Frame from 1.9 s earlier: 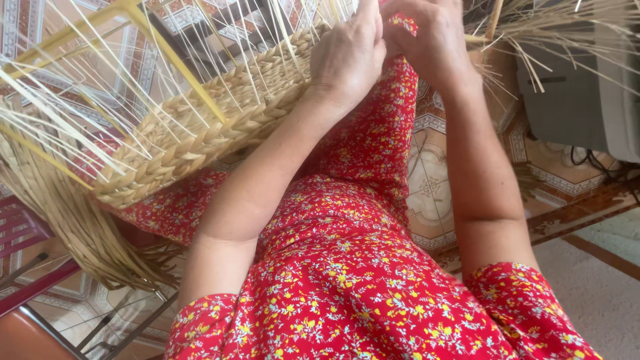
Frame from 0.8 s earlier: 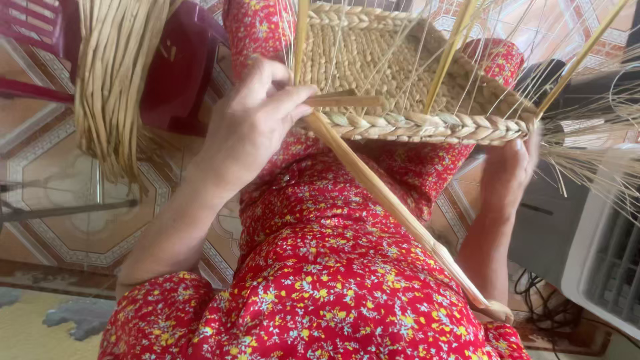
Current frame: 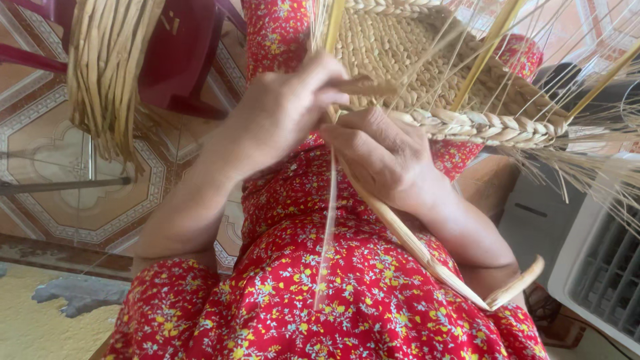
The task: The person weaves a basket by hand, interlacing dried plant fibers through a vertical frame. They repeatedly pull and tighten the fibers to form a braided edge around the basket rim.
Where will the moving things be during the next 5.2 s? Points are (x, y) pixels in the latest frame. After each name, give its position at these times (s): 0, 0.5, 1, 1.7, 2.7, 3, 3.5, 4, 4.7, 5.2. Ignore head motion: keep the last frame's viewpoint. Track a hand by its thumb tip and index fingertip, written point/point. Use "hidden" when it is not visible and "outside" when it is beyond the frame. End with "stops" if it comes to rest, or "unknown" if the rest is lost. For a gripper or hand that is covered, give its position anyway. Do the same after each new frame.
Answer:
woven basket with yellow frame: (430, 70) (417, 70) (414, 83) (413, 78) (432, 75) (432, 75) (425, 81) (433, 73) (443, 70) (441, 77)
thick dried fiber strand: (412, 240) (405, 211) (420, 212) (412, 217) (469, 229) (469, 229) (406, 186) (407, 184) (369, 144) (400, 130)
long dried fiber strand: hidden hidden hidden (133, 61) (437, 190) (542, 231) (459, 159) (374, 105) (356, 104) (392, 113)
left hand: (340, 94)/(336, 88) (348, 80)/(363, 67) (154, 43)/(114, 24) (149, 84)/(160, 72) (404, 228)/(415, 218) (336, 136)/(343, 118) (351, 100)/(348, 90) (338, 112)/(331, 109) (345, 100)/(339, 90) (363, 108)/(367, 97)
right hand: (331, 135)/(332, 126) (368, 108)/(377, 105) (381, 184)/(367, 171) (392, 164)/(386, 123) (419, 188)/(437, 134) (453, 191)/(473, 152) (458, 145)/(471, 116) (382, 113)/(389, 99) (359, 111)/(368, 101) (417, 138)/(422, 130)

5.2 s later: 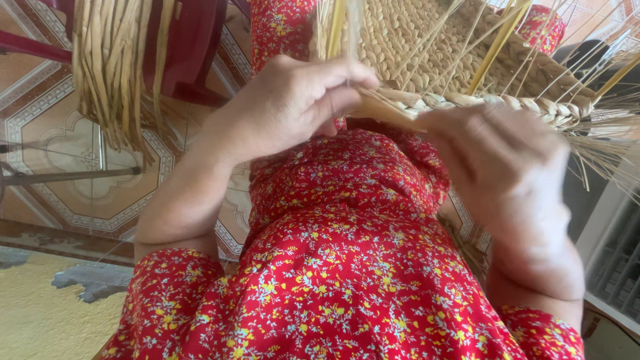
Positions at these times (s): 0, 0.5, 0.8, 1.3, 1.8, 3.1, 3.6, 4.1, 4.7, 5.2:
woven basket with yellow frame: (450, 60) (443, 44) (442, 51) (438, 59) (444, 61) (432, 60) (434, 67) (431, 63) (434, 67) (423, 62)
thick dried fiber strand: (405, 118) (502, 98) (487, 61) (430, 107) (466, 106) hidden hidden hidden hidden hidden
long dried fiber strand: (395, 100) (404, 144) (382, 139) (415, 157) (417, 118) (434, 119) (479, 122) (417, 122) (425, 128) (437, 148)
left hand: (363, 95)/(368, 82) (355, 85)/(357, 73) (372, 77)/(366, 76) (374, 80)/(382, 76) (390, 100)/(386, 78) (404, 100)/(410, 95) (407, 90)/(399, 60) (410, 106)/(404, 95) (400, 100)/(402, 95) (404, 84)/(402, 82)
right hand: (422, 127)/(427, 119) (408, 71)/(413, 62) (381, 105)/(393, 101) (443, 119)/(466, 111) (402, 129)/(405, 112) (436, 130)/(460, 115) (419, 171)/(429, 148) (433, 113)/(431, 111) (432, 110)/(436, 100) (495, 114)/(486, 95)

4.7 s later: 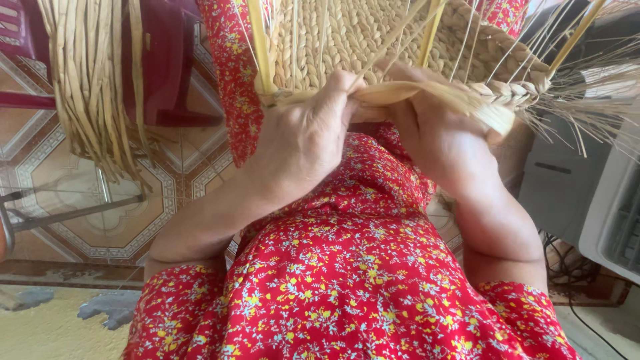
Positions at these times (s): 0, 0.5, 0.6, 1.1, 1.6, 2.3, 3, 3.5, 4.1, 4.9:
woven basket with yellow frame: (390, 50) (379, 46) (379, 52) (380, 52) (380, 54) (378, 49) (370, 50) (376, 49) (371, 55) (374, 48)
long dried fiber strand: (385, 115) (404, 133) (414, 135) (410, 136) (438, 101) (488, 45) (425, 90) (430, 83) (451, 90) (441, 117)
left hand: (355, 91)/(355, 85) (360, 73)/(357, 71) (367, 77)/(365, 75) (352, 69)/(346, 61) (392, 98)/(379, 75) (372, 74)/(368, 75) (369, 64)/(363, 40) (331, 44)/(321, 55) (335, 93)/(319, 66) (400, 78)/(384, 82)
right hand: (390, 95)/(392, 84) (449, 91)/(439, 71) (427, 103)/(443, 64) (439, 105)/(456, 94) (468, 110)/(468, 94) (452, 88)/(438, 84) (446, 90)/(461, 85) (453, 88)/(471, 85) (456, 112)/(468, 100) (466, 110)/(500, 86)

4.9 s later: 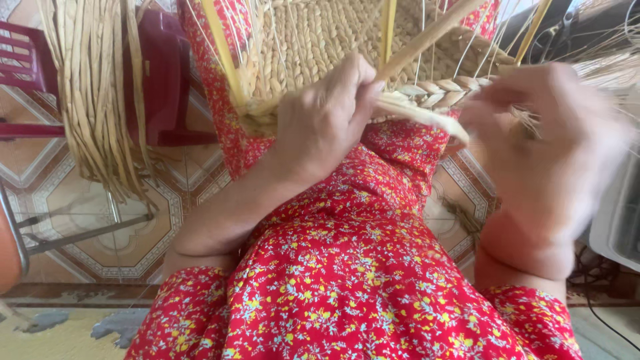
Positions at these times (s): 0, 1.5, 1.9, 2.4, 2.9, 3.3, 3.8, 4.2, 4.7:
woven basket with yellow frame: (360, 55) (368, 59) (362, 59) (339, 52) (340, 52) (343, 54) (340, 52) (333, 54) (344, 56)
long dried fiber strand: (430, 118) (434, 123) (427, 120) (409, 135) (462, 106) (477, 38) (445, 84) (446, 101) (449, 109)
left hand: (388, 82)/(372, 87) (374, 146)/(362, 75) (354, 92)/(374, 65) (343, 99)/(356, 63) (376, 88)/(387, 71) (383, 91)/(384, 90) (406, 70)/(398, 76) (393, 76)/(399, 76) (422, 89)/(411, 81)
right hand: (452, 109)/(482, 85) (514, 58)/(505, 59) (480, 110)/(468, 94) (534, 98)/(529, 97) (490, 127)/(479, 111) (416, 66)/(413, 49) (464, 117)/(469, 89) (461, 116)/(488, 101) (472, 117)/(471, 107)

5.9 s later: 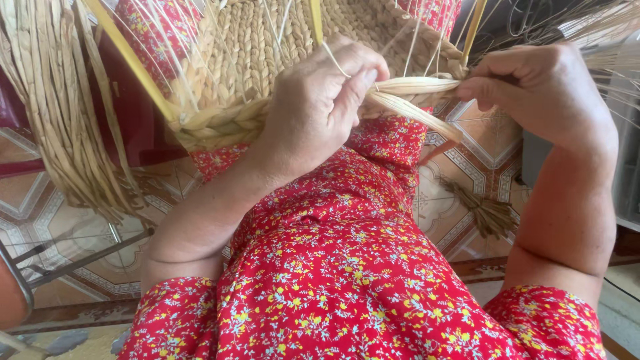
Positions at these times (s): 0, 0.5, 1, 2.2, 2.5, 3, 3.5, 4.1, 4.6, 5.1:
woven basket with yellow frame: (295, 60) (296, 59) (304, 60) (306, 64) (304, 66) (310, 68) (300, 64) (295, 61) (298, 60) (295, 65)
long dried fiber strand: (425, 118) (451, 104) (504, 47) (463, 76) (461, 85) (449, 113) (448, 106) (442, 100) (517, 61) (449, 16)
left hand: (376, 67)/(380, 68) (403, 99)/(404, 73) (395, 84)/(400, 77) (401, 117)/(404, 43) (413, 72)/(405, 67) (408, 84)/(404, 75) (428, 75)/(432, 64) (410, 67)/(402, 43) (437, 81)/(429, 64) (409, 64)/(405, 53)
right hand: (470, 86)/(474, 75) (465, 113)/(463, 95) (467, 49)/(457, 27) (440, 131)/(455, 116) (451, 105)/(464, 96) (461, 59)/(455, 59) (475, 87)/(485, 61) (492, 71)/(493, 67) (497, 101)/(506, 87) (540, 19)/(505, 36)

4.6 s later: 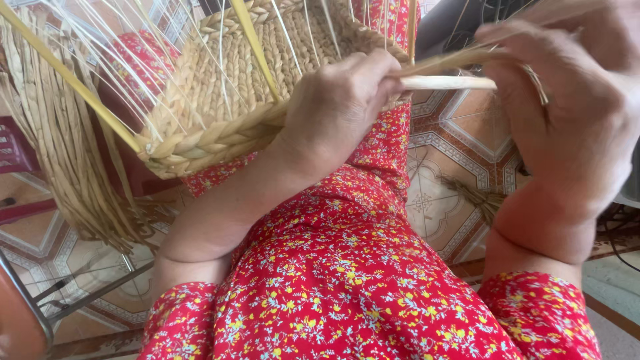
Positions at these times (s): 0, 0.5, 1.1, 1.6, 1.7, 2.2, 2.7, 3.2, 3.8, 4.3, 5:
long dried fiber strand: (470, 55) (401, 18) (435, 67) (434, 63) (440, 65) (430, 89) (430, 91) (425, 87) (418, 81) (420, 85) (346, 45)
left hand: (400, 82)/(388, 67) (370, 69)/(365, 59) (389, 61)/(391, 59) (379, 86)/(371, 35) (389, 92)/(385, 29) (393, 65)/(379, 59) (399, 53)/(396, 26) (390, 50)/(389, 19) (393, 21)/(397, 35) (429, 80)/(426, 42) (407, 57)/(421, 38)
right hand: (456, 96)/(461, 81) (492, 9)/(461, 30) (446, 74)/(453, 64) (452, 116)/(456, 99) (464, 96)/(467, 82) (445, 16)/(431, 8) (423, 15)/(416, 26) (416, 35)/(408, 26) (452, 31)/(437, 19) (525, 97)/(508, 82) (425, 53)/(428, 45)

